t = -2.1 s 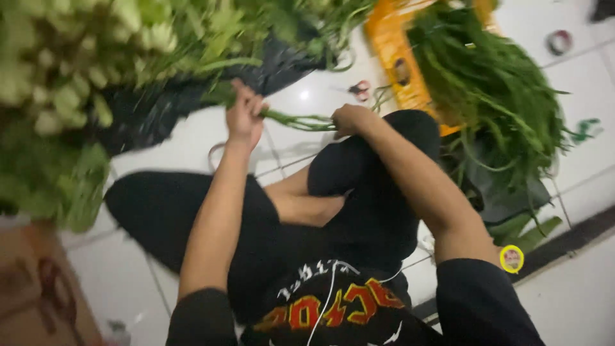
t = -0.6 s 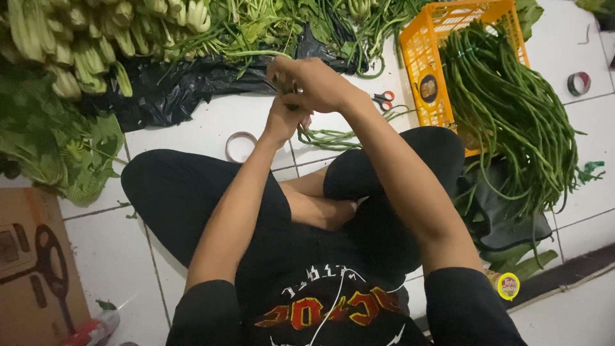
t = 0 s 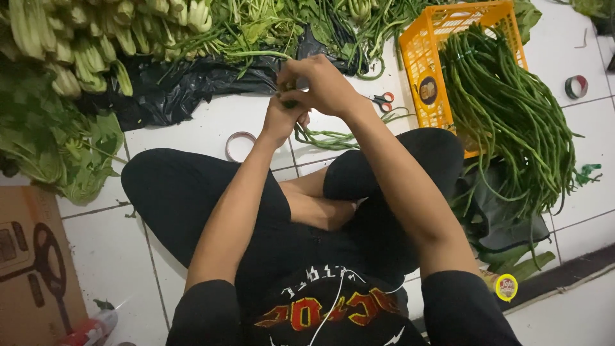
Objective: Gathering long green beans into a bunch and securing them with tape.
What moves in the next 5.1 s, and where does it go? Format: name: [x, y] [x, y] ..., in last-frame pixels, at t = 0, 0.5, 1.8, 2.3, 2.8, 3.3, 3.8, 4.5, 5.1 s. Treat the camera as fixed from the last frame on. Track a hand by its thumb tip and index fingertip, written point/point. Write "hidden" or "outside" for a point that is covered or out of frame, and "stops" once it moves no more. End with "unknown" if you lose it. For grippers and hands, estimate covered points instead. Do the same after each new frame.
small bunch of long green beans: [313, 137] [312, 136] [317, 133] [321, 103] [367, 116] [352, 134] [358, 132] [352, 132] [344, 131]
green and red tape roll: [241, 147] [241, 147] [241, 147] [241, 147] [241, 147] [241, 147] [241, 147] [241, 147] [254, 143]
left hand: [307, 105]/[306, 109] [307, 101]/[304, 105] [304, 103]/[308, 103] [225, 57]/[246, 85] [304, 87]/[318, 103] [286, 98]/[299, 108] [278, 101]/[292, 107] [269, 97]/[277, 106] [266, 152]/[242, 121]
right hand: [284, 98]/[284, 85] [292, 96]/[285, 83] [282, 94]/[279, 70] [349, 122]/[355, 120] [417, 123]/[416, 114] [391, 126]/[391, 112] [298, 128]/[301, 114] [296, 129]/[301, 125] [294, 125]/[296, 123]

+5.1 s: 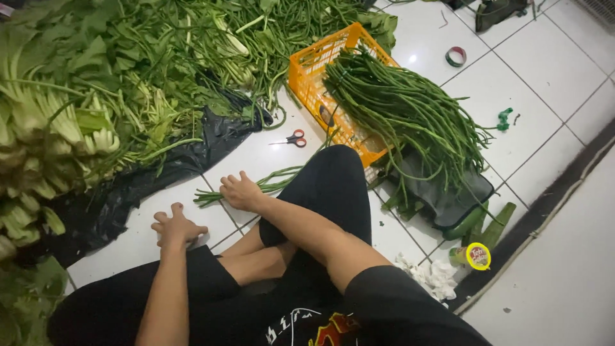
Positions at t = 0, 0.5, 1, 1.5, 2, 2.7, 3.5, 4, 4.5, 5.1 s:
green and red tape roll: [191, 225] [199, 218] [205, 210] [220, 208] [212, 199] [217, 195] [202, 193] [200, 197] [213, 204] [227, 201]
left hand: [210, 228]/[179, 208] [216, 215]/[194, 205] [217, 202]/[198, 190] [235, 217]/[215, 191] [226, 208]/[199, 183] [223, 212]/[209, 189] [199, 190]/[196, 177] [208, 193]/[203, 181] [210, 188]/[214, 182] [218, 188]/[222, 182]
right hand: [226, 193]/[228, 190] [227, 196]/[229, 190] [229, 201]/[230, 186] [227, 211]/[216, 191] [220, 187]/[217, 177] [225, 187]/[218, 178] [214, 186]/[214, 181] [211, 187]/[209, 186] [217, 189]/[216, 186] [227, 188]/[221, 182]

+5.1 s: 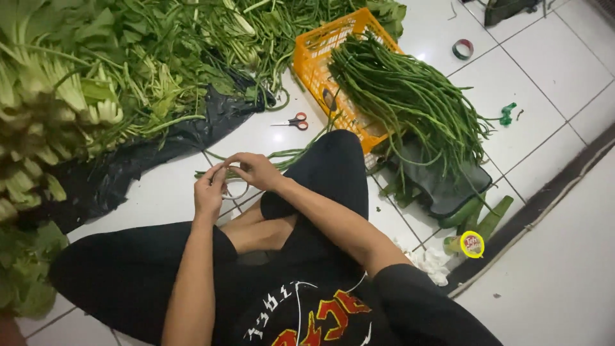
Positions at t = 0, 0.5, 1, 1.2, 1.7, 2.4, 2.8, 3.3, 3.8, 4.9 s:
green and red tape roll: [234, 182] [232, 181] [235, 174] [234, 173] [231, 172] [221, 166] [231, 179] [234, 179] [229, 176] [204, 165]
left hand: [222, 170]/[226, 165] [220, 172]/[221, 167] [249, 193]/[222, 160] [245, 192]/[222, 162] [241, 188]/[219, 161] [197, 174]/[235, 175] [249, 197]/[220, 165] [252, 189]/[225, 166] [249, 188]/[225, 163] [188, 168]/[188, 155]
right hand: [232, 170]/[227, 164] [233, 169]/[233, 158] [239, 159]/[245, 146] [238, 159]/[244, 146] [240, 160]/[238, 150] [235, 161]/[231, 152] [237, 168]/[236, 164] [236, 168]/[239, 166] [234, 166]/[231, 159] [195, 153]/[188, 124]

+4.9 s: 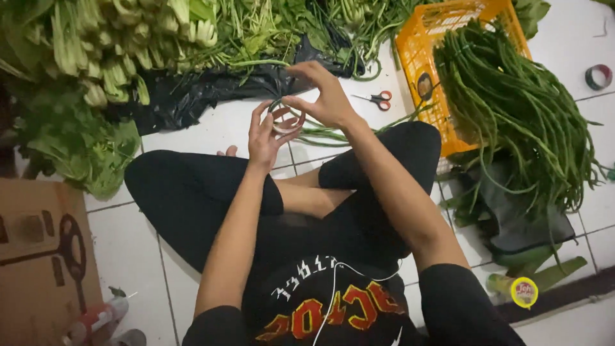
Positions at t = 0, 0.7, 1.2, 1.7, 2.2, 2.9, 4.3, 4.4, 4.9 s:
green and red tape roll: [283, 117] [284, 117] [282, 124] [304, 129] [301, 125] [304, 135] [301, 121] [302, 121] [294, 137]
left hand: [267, 116]/[270, 102] [265, 117]/[268, 105] [262, 119]/[270, 106] [308, 151]/[295, 110] [301, 143]/[286, 114] [302, 154]/[292, 121] [298, 133]/[285, 110] [297, 133]/[286, 113] [304, 157]/[298, 114]
right hand: [283, 102]/[285, 72] [284, 126]/[284, 75] [289, 135]/[301, 112] [312, 117]/[311, 110] [302, 144]/[310, 108] [301, 160]/[303, 117] [297, 136]/[318, 105] [299, 134]/[319, 105] [305, 156]/[298, 112]

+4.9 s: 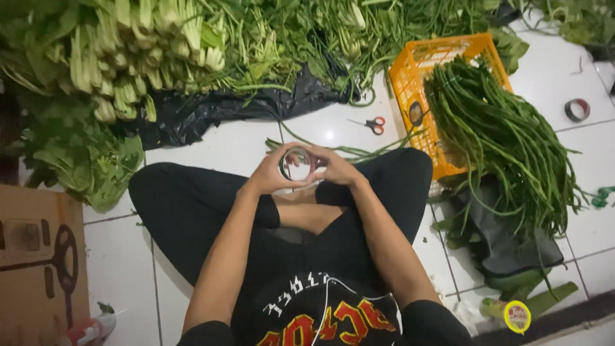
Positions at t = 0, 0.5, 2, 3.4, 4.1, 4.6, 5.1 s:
green and red tape roll: [297, 165] [293, 157] [294, 152] [295, 137] [290, 143] [297, 164] [307, 163]
left hand: [305, 184]/[301, 145] [304, 175]/[291, 142] [305, 167]/[289, 143] [287, 142]/[291, 132] [295, 154]/[290, 136] [309, 173]/[300, 158] [308, 176]/[300, 156]
right hand: [306, 183]/[301, 143] [301, 169]/[302, 144] [306, 160]/[308, 143] [312, 124]/[308, 121] [303, 149]/[306, 135] [309, 168]/[312, 156] [318, 162]/[313, 151]

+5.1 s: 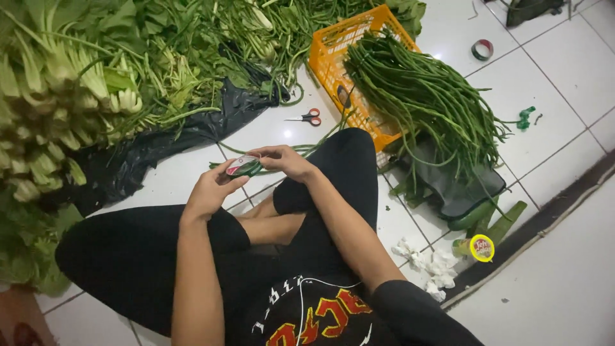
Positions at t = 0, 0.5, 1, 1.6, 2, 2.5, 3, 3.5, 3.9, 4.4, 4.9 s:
green and red tape roll: [244, 166] [244, 163] [241, 154] [237, 166] [238, 177] [241, 180] [242, 179] [241, 174] [239, 171] [240, 173] [244, 175]
left hand: [249, 180]/[236, 161] [240, 177]/[230, 161] [231, 173]/[221, 165] [244, 184]/[224, 160] [250, 198]/[235, 164] [251, 202]/[233, 162] [249, 201]/[237, 165] [246, 194]/[232, 163] [246, 191]/[228, 162] [247, 193]/[228, 163] [249, 196]/[235, 164]
right hand: [254, 162]/[248, 153] [258, 162]/[251, 149] [249, 163]/[253, 138] [249, 171]/[245, 147] [253, 182]/[243, 159] [256, 190]/[239, 162] [256, 191]/[245, 163] [252, 183]/[247, 158] [251, 179]/[249, 155] [253, 179]/[248, 155] [255, 184]/[246, 160]

